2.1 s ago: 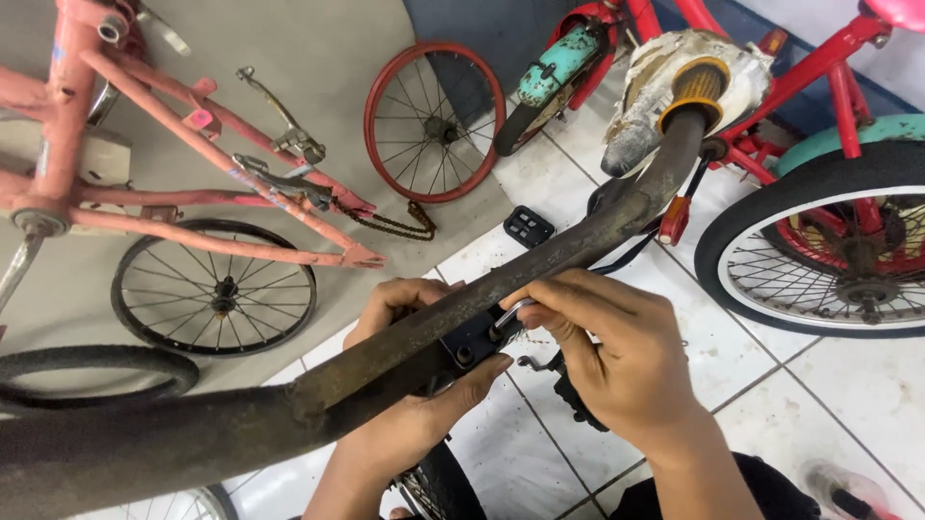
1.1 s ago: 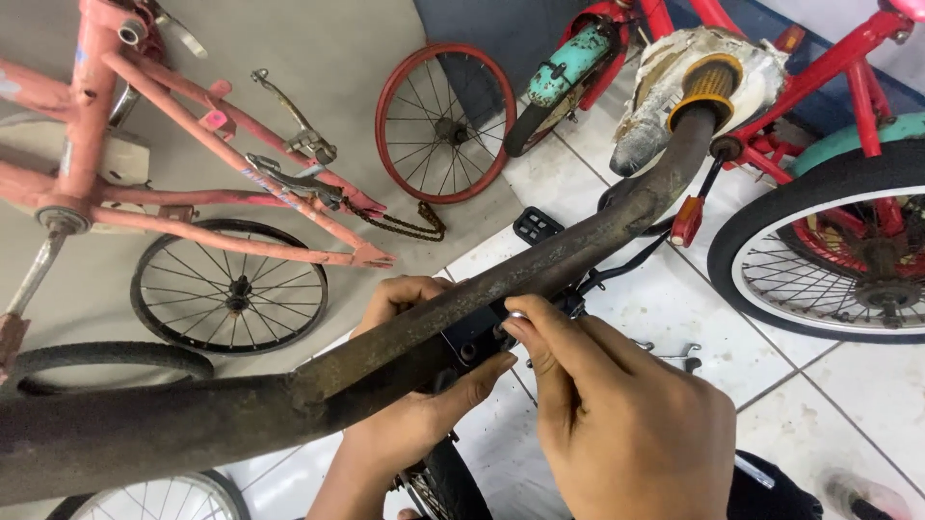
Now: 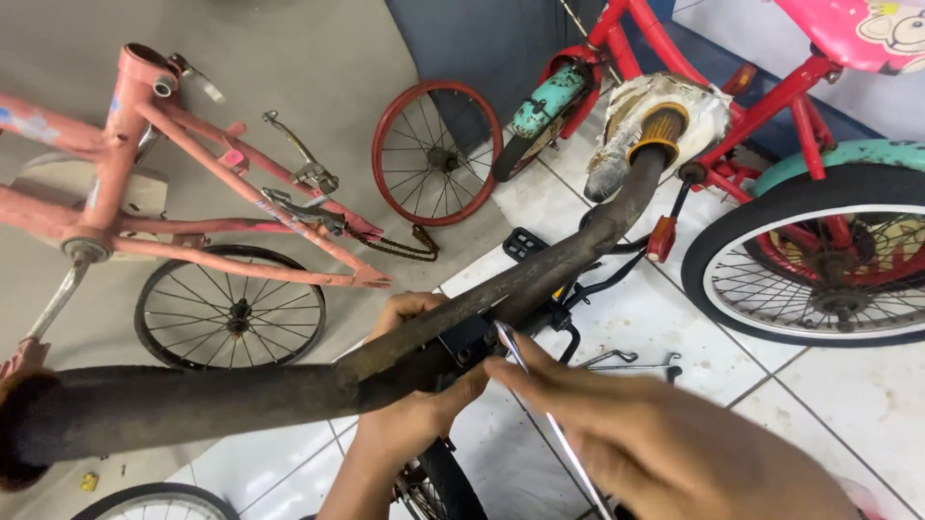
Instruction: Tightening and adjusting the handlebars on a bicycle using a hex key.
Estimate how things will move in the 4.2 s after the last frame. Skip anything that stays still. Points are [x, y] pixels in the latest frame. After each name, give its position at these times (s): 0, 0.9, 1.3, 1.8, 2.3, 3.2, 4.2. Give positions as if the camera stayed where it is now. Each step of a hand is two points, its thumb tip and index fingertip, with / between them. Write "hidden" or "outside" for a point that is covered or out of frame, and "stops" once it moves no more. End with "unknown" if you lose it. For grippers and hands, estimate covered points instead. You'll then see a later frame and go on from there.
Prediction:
silver hex key: [554, 425] [384, 447] [447, 453] [412, 439] [475, 392] [605, 389] [512, 310]
left hand: [486, 366]/[445, 317] [477, 364]/[440, 314] [482, 360]/[440, 318] [484, 368]/[442, 315] [489, 361]/[441, 315] [492, 364]/[440, 316] [492, 365]/[418, 282]
right hand: [567, 439]/[485, 362] [447, 358]/[437, 345] [505, 359]/[464, 338] [500, 320]/[459, 316] [491, 319]/[477, 309] [512, 328]/[498, 319] [514, 316]/[506, 301]

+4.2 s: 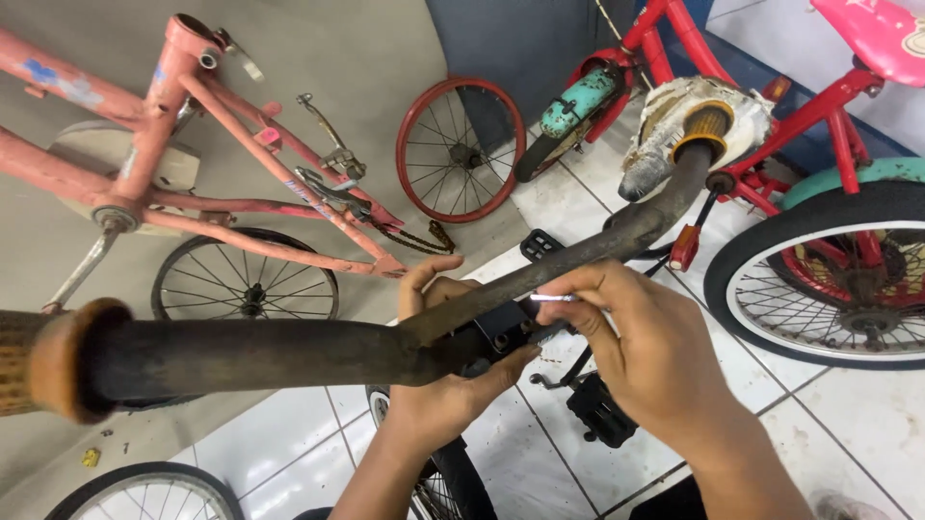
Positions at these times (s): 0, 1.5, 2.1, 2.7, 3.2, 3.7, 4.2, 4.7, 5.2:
silver hex key: [555, 298] [523, 283] hidden hidden hidden hidden hidden hidden hidden
rusty handlebar with orange grips: [506, 289] [498, 262] [486, 270] [464, 258] [457, 242] stops
left hand: [532, 352]/[461, 263] [534, 348]/[508, 296] [472, 344]/[504, 307] [458, 337]/[475, 281] [462, 350]/[462, 296] [475, 349]/[482, 307] [525, 333]/[501, 293] stops
right hand: [557, 303]/[550, 288] [531, 297]/[543, 287] [545, 289]/[525, 292] [534, 293]/[509, 295] [534, 289]/[515, 299] [544, 282]/[516, 286] [538, 287]/[518, 291] stops

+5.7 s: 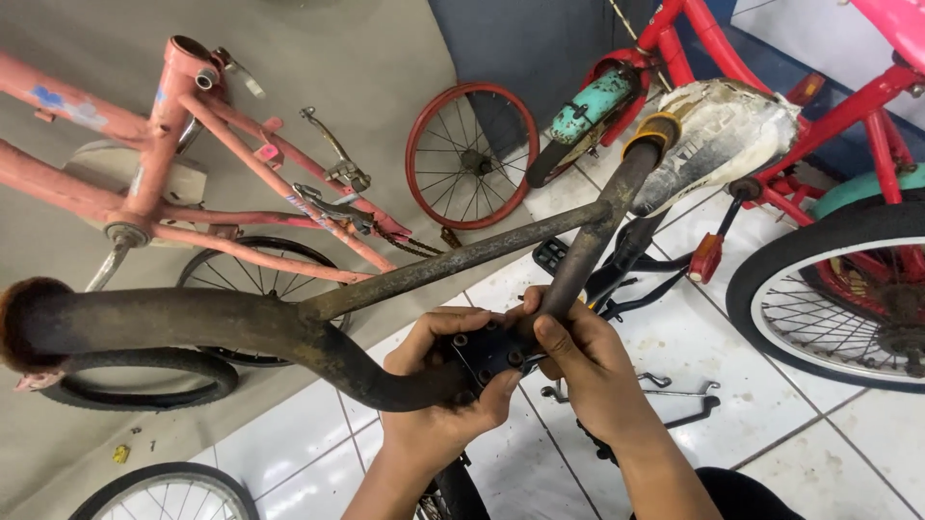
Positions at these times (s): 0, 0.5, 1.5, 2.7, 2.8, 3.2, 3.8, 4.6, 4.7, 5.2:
rusty handlebar with orange grips: [455, 261] [452, 268] [452, 265] [474, 261] [473, 260] [467, 243] [465, 241] [464, 247] [468, 244] [473, 257]
left hand: [515, 371]/[484, 326] [514, 392]/[484, 310] [243, 386]/[376, 361] [322, 390]/[414, 390] [318, 390]/[412, 390] [315, 373]/[412, 376] [330, 361]/[416, 368] [320, 375]/[408, 375] [320, 364]/[412, 376] [350, 365]/[413, 380]
right hand: [542, 318]/[521, 311] [543, 314]/[522, 304] [541, 313]/[520, 305] [521, 324]/[515, 301] [522, 318]/[516, 292] [515, 313]/[519, 292] [524, 306]/[500, 302] [510, 355]/[490, 359] [510, 356]/[490, 349] [511, 362]/[540, 416]

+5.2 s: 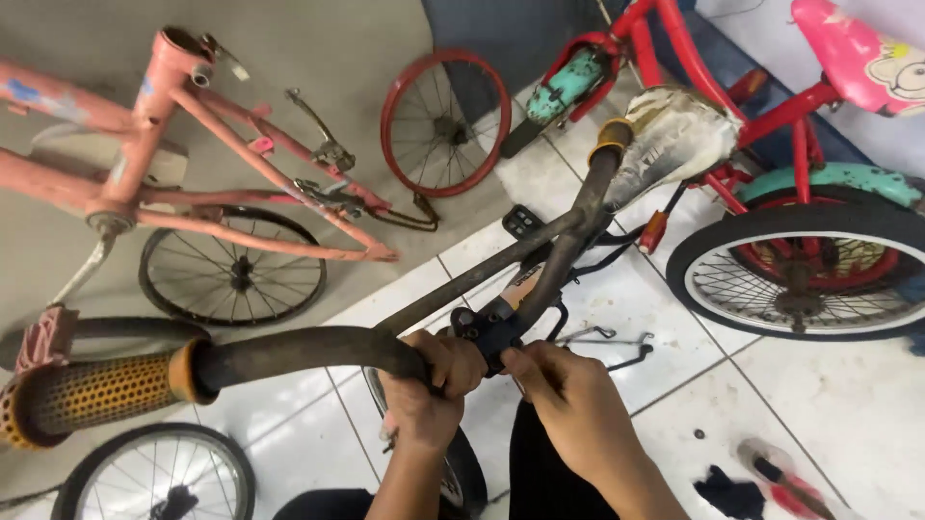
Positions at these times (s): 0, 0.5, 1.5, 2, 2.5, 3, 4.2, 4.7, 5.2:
silver hex key: hidden hidden hidden [517, 358] [503, 358] [498, 360] [510, 354] hidden hidden
rusty handlebar with orange grips: [480, 274] [487, 282] [484, 302] [489, 300] [488, 301] [487, 300] [493, 299] stops
left hand: [402, 386]/[437, 380] [445, 369]/[456, 389] [462, 374]/[453, 394] [465, 376]/[456, 395] [466, 374]/[452, 396] [468, 374]/[453, 397] [474, 367]/[464, 394] [475, 368]/[470, 395] [481, 367]/[477, 390]
right hand: [509, 356]/[532, 397] [500, 378]/[502, 311] [557, 374]/[559, 309] [537, 360]/[509, 340] [534, 353]/[499, 338] [521, 369]/[494, 339] [509, 344]/[491, 340] [510, 347]/[504, 352] [515, 356]/[498, 349]

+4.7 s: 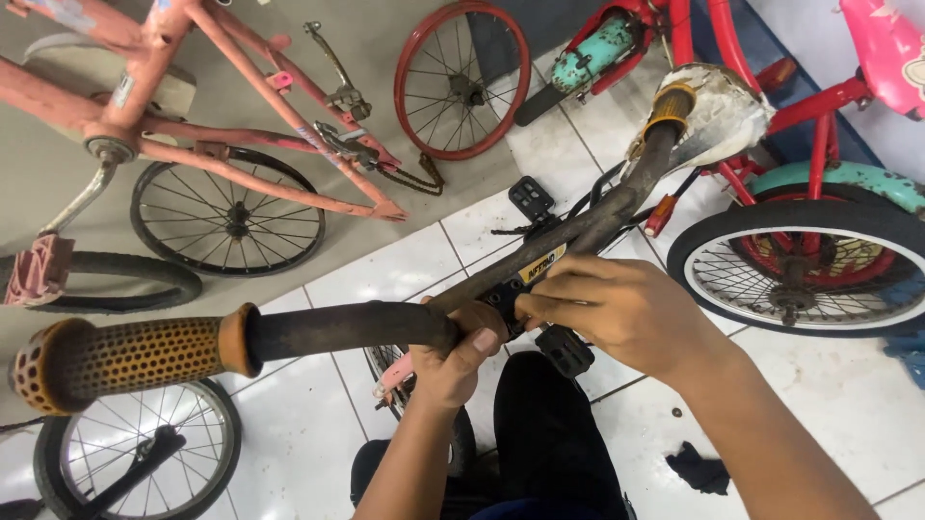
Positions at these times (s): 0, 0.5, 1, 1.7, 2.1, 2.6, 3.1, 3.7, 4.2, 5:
silver hex key: hidden hidden hidden [586, 305] [562, 305] [535, 306] [523, 326] hidden hidden [561, 300]
right hand: [541, 306]/[531, 311] [542, 315]/[523, 308] [532, 328]/[543, 359] [541, 317]/[527, 312] [549, 315]/[526, 308] [533, 323]/[535, 297] [538, 320]/[518, 313] [547, 308]/[515, 305] [531, 340]/[539, 350] [540, 318]/[520, 312]

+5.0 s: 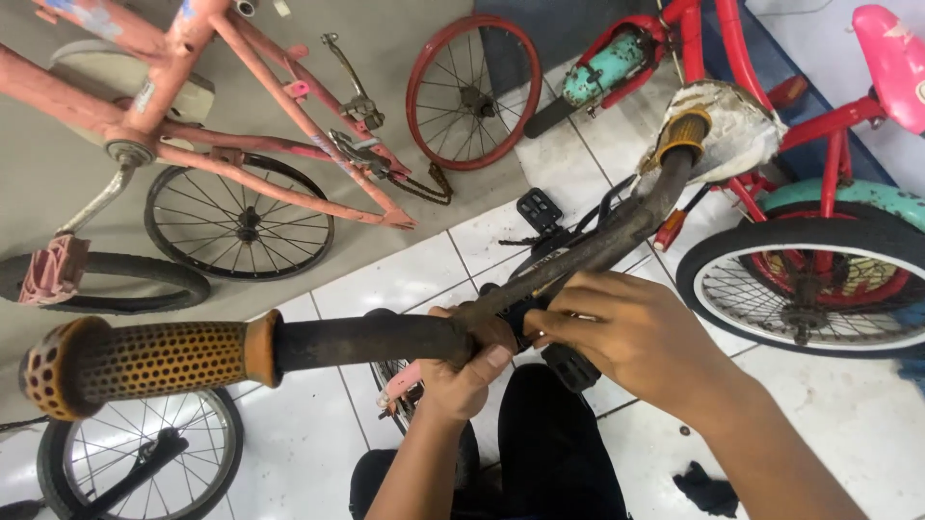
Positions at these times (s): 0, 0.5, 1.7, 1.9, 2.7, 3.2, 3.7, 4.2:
silver hex key: [575, 315] hidden hidden hidden [545, 335] stops
left hand: [510, 345]/[487, 361] [506, 345]/[491, 360] [508, 346]/[495, 360] [510, 344]/[485, 358] [509, 340]/[498, 343] [513, 347]/[495, 349] [509, 345]/[495, 350] [503, 351]/[468, 314]
right hand: [554, 332]/[534, 326] [550, 341]/[534, 311] [553, 349]/[535, 316] [539, 342]/[556, 375] [542, 323]/[531, 323] [539, 322]/[534, 326] [550, 331]/[537, 332] [534, 345]/[549, 360]

